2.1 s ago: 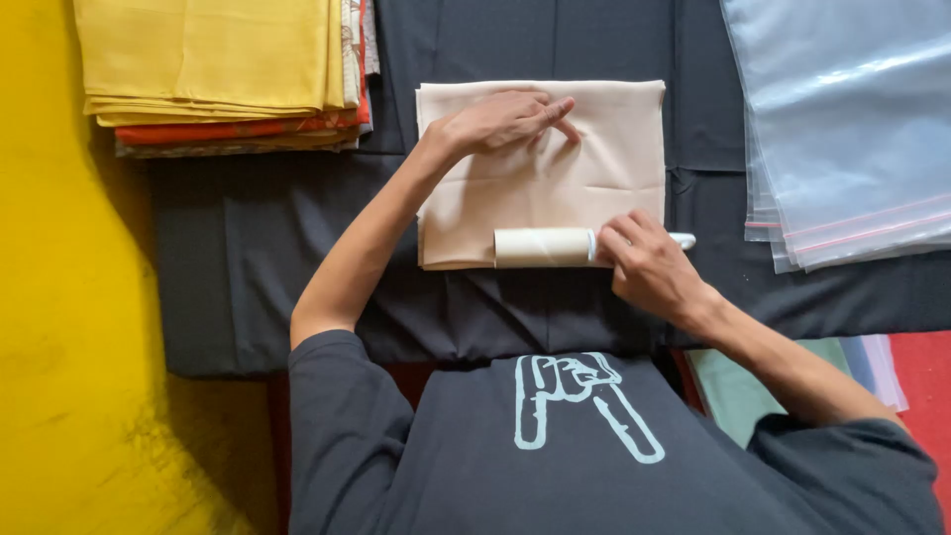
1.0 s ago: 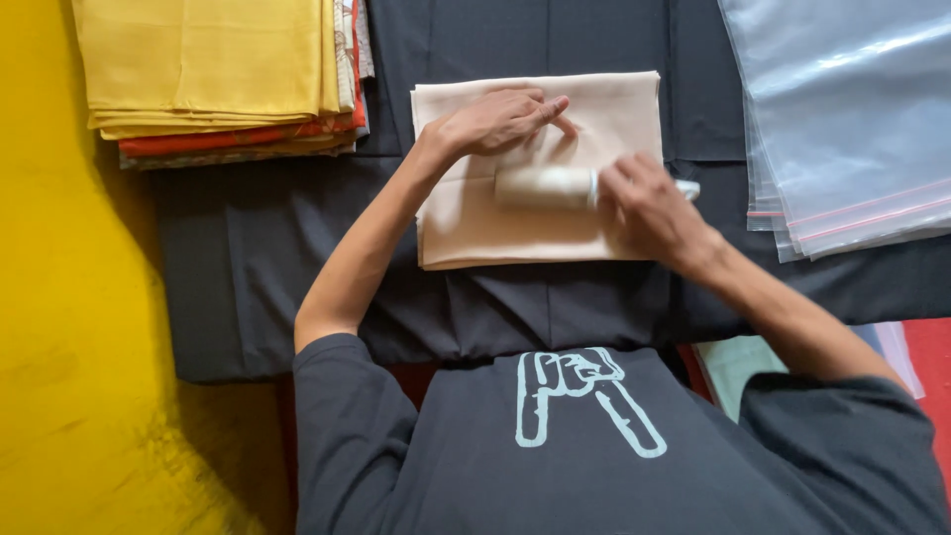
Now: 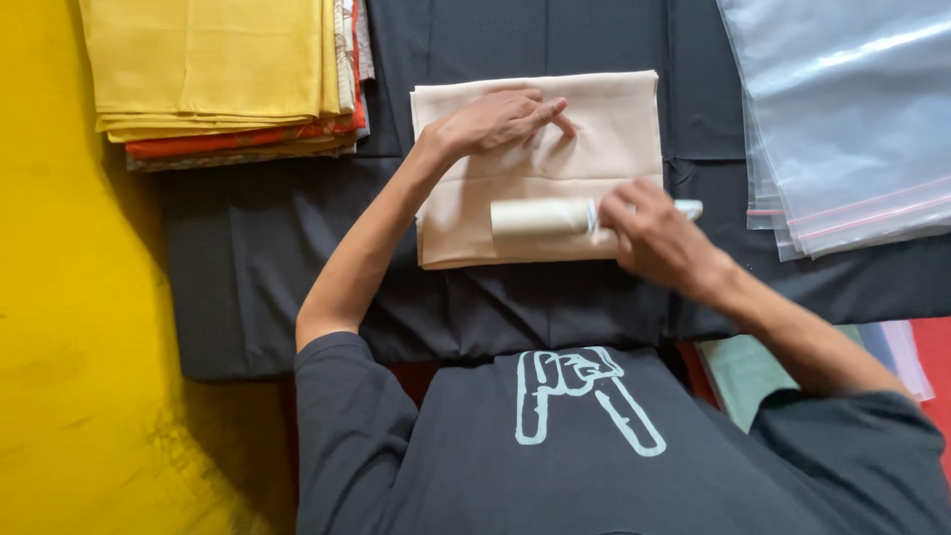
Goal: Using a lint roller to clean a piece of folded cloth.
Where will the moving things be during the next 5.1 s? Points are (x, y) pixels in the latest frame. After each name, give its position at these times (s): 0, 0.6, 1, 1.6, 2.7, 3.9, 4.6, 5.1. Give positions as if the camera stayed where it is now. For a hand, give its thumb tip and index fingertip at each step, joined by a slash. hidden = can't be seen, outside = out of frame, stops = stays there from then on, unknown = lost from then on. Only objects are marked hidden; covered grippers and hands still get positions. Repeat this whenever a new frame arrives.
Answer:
white lint roller: (571, 217) (592, 234) (656, 159) (652, 161) (636, 234) (632, 249) (636, 239) (631, 246)
left hand: (563, 106)/(579, 136) (574, 111)/(575, 139) (677, 105)/(663, 137) (662, 113)/(653, 147) (654, 120)/(645, 153) (632, 120)/(635, 151) stops
right hand: (625, 226)/(613, 226) (630, 241)/(631, 241) (707, 172)/(698, 173) (703, 170)/(691, 174) (695, 233)/(679, 235) (687, 250)/(668, 253) (695, 238)/(673, 238) (685, 249)/(669, 250)

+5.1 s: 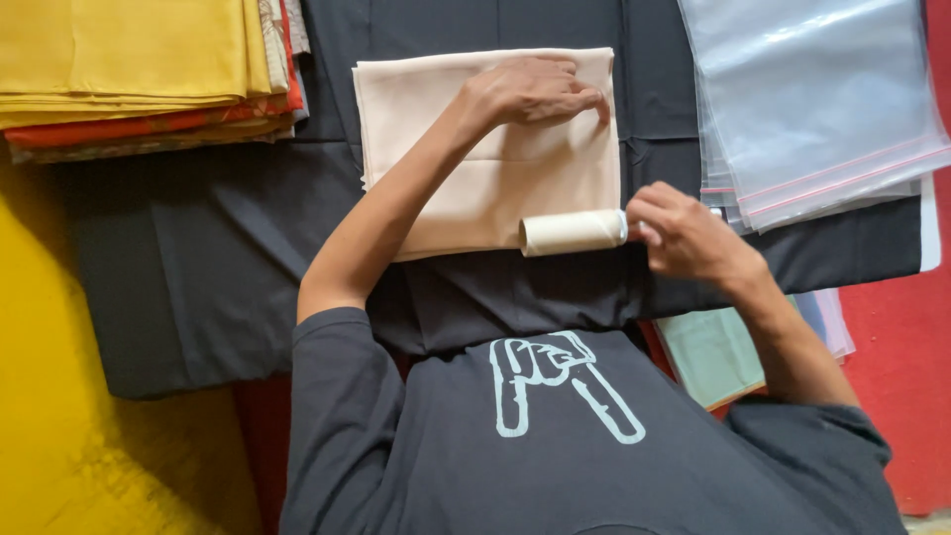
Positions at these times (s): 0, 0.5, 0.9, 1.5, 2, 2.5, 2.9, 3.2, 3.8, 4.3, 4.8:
white lint roller: (602, 229) (594, 181) (604, 143) (623, 174) (665, 76) (681, 68) stops
folded cream cloth: (490, 155) (490, 155) (490, 155) (490, 155) (490, 155) (490, 155) (504, 162) (571, 102) (505, 113) (488, 117) (488, 117)
left hand: (595, 98)/(600, 127) (590, 94)/(600, 124) (588, 98)/(600, 123) (597, 92)/(612, 104) (472, 74)/(468, 37) (422, 101)/(414, 63) (398, 103)/(400, 81) outside (403, 24)/(427, 31) (455, 95)/(484, 82) outside
right hand: (652, 230)/(638, 232) (652, 187)/(635, 187) (654, 155)/(647, 155) (658, 193)/(655, 188) (667, 141)/(680, 103) (623, 101)/(618, 66) (620, 86)/(616, 86) (755, 68)/(747, 46) (444, 237)/(439, 235) (555, 106)/(557, 79) (567, 176)/(585, 119)

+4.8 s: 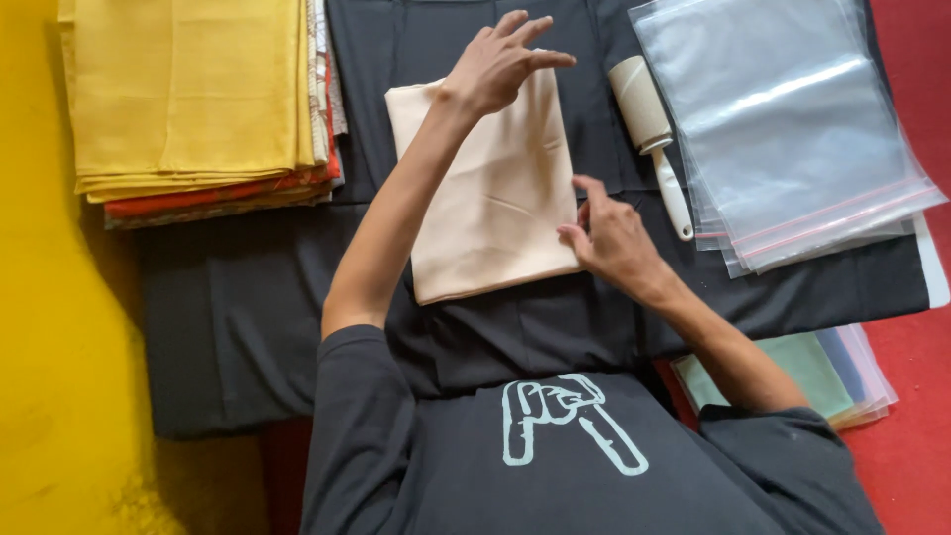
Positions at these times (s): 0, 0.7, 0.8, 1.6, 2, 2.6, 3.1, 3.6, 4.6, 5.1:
left hand: (507, 62)/(571, 59) (521, 63)/(536, 72) (513, 72)/(531, 71) (530, 74)/(524, 72) (544, 78)/(530, 66) (545, 52)/(553, 57) (580, 74)/(545, 77) (560, 166)/(579, 183) (540, 161)/(544, 163) (521, 90)/(525, 94)
right hand: (563, 232)/(575, 181) (557, 257)/(575, 227) (562, 258)/(581, 214) (575, 246)/(575, 228) (564, 249)/(581, 248) (555, 263)/(579, 229) (559, 264)/(550, 263) (559, 269)/(583, 264) (566, 258)/(572, 262) (560, 268)/(574, 282)

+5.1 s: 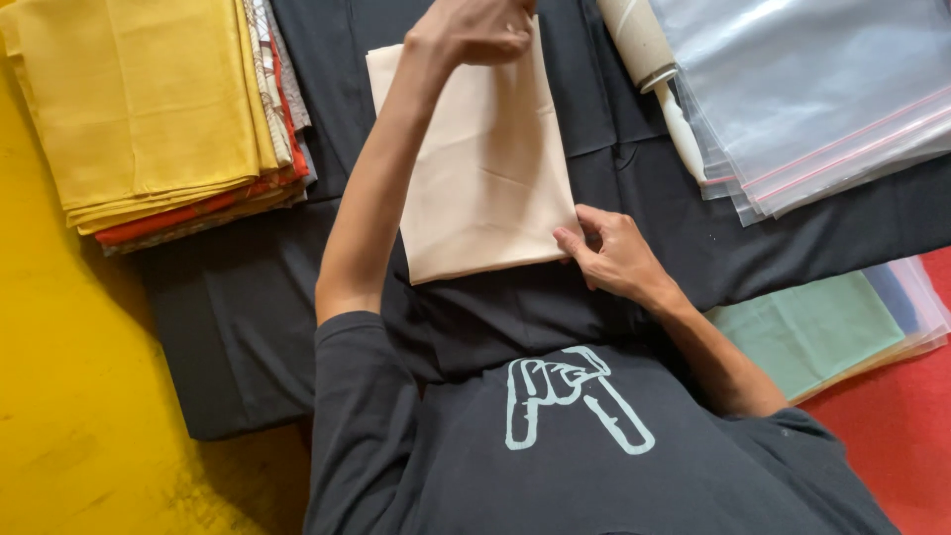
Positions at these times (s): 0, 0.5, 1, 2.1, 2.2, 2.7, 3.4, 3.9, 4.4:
white lint roller: (649, 62) (649, 62) (649, 62) (649, 62) (649, 62) (618, 57) (528, 11) (531, 75) (533, 58)
left hand: (500, 30)/(504, 34) (536, 9)/(524, 23) (529, 49)/outside (478, 26)/(443, 26) (499, 63)/(470, 27) (516, 237)/(540, 183) (545, 231)/(577, 178) stops
right hand: (557, 233)/(573, 248) (562, 229)/(548, 229) (570, 224)/(581, 240) (569, 235)/(604, 260) (570, 229)/(607, 259) (643, 106)/(666, 106) (596, 2)/(581, 6) (608, 67)/(588, 68) (608, 54)/(591, 62)

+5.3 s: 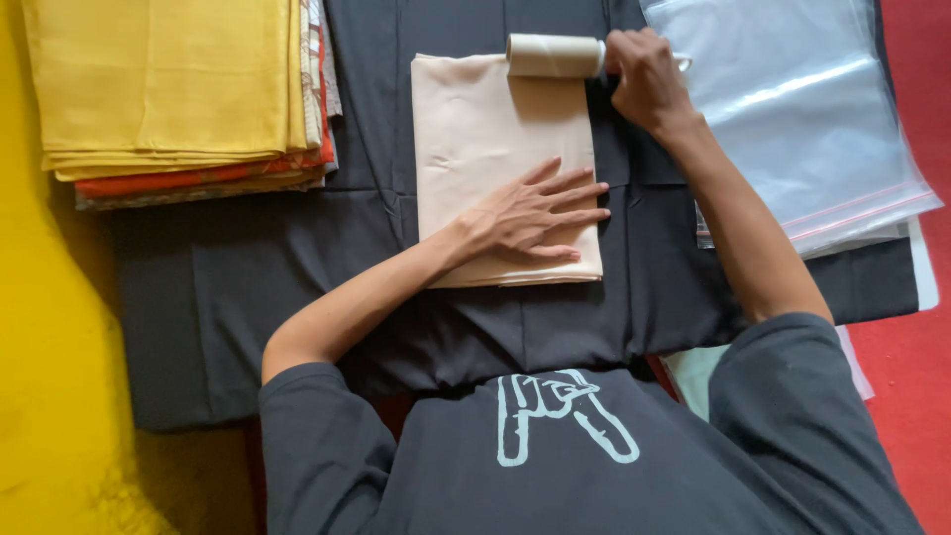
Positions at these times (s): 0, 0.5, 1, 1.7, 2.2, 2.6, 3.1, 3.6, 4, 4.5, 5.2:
white lint roller: (582, 56) (584, 88) (582, 123) (584, 112) (584, 132) (576, 63) (577, 62) (591, 85) (546, 117) (535, 78) (531, 104)
right hand: (630, 68)/(618, 68) (635, 101)/(622, 97) (637, 127)/(621, 130) (642, 121)/(624, 118) (642, 136)/(623, 137) (629, 77)/(614, 73) (626, 76)/(614, 71) (644, 98)/(630, 93) (590, 122)/(586, 127) (577, 85)/(574, 89) (588, 117)/(573, 114)

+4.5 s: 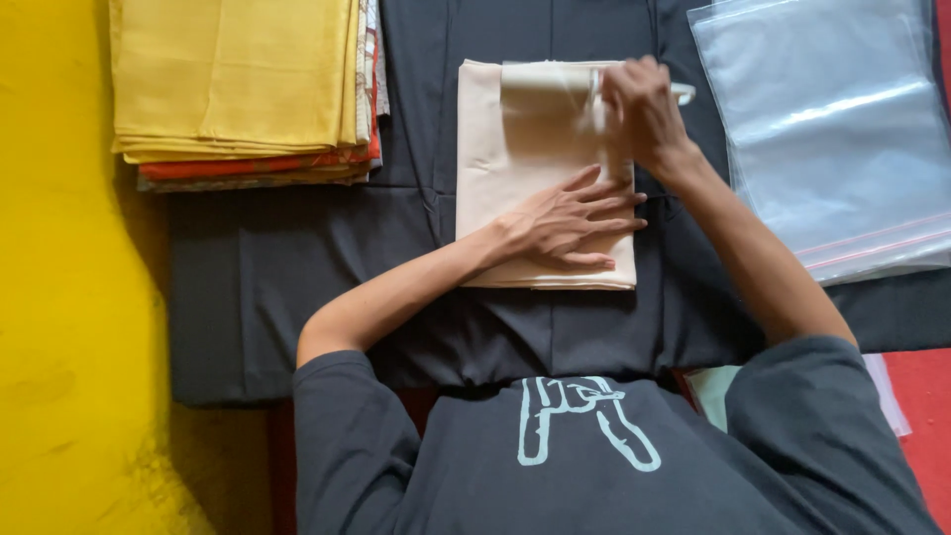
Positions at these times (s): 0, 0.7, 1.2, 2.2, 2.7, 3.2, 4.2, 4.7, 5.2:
white lint roller: (576, 89) (570, 114) (569, 76) (566, 85) (569, 115) (569, 133) (507, 69) (508, 80) (514, 127)
right hand: (617, 98)/(614, 101) (627, 129)/(612, 126) (605, 78)/(607, 87) (606, 97)/(599, 88) (611, 120)/(606, 120) (622, 138)/(610, 137) (543, 67)/(543, 76) (546, 84)/(544, 85) (563, 127)/(552, 128)

